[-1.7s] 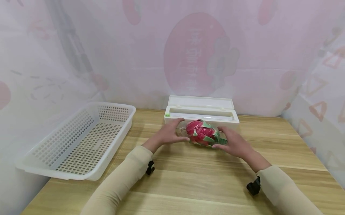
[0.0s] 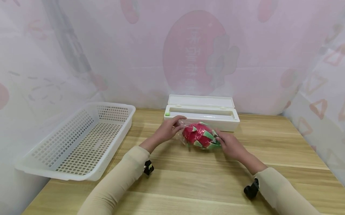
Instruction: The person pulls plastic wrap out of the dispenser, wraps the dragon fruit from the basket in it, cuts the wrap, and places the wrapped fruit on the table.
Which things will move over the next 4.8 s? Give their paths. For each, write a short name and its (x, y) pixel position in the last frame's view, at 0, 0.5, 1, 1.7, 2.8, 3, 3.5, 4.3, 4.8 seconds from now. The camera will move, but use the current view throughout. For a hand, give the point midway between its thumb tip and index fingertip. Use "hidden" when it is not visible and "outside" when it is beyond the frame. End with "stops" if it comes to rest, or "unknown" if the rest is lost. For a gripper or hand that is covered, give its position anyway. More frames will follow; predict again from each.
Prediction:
left hand: (180, 124) (183, 134) (182, 132) (180, 133) (177, 135) stops

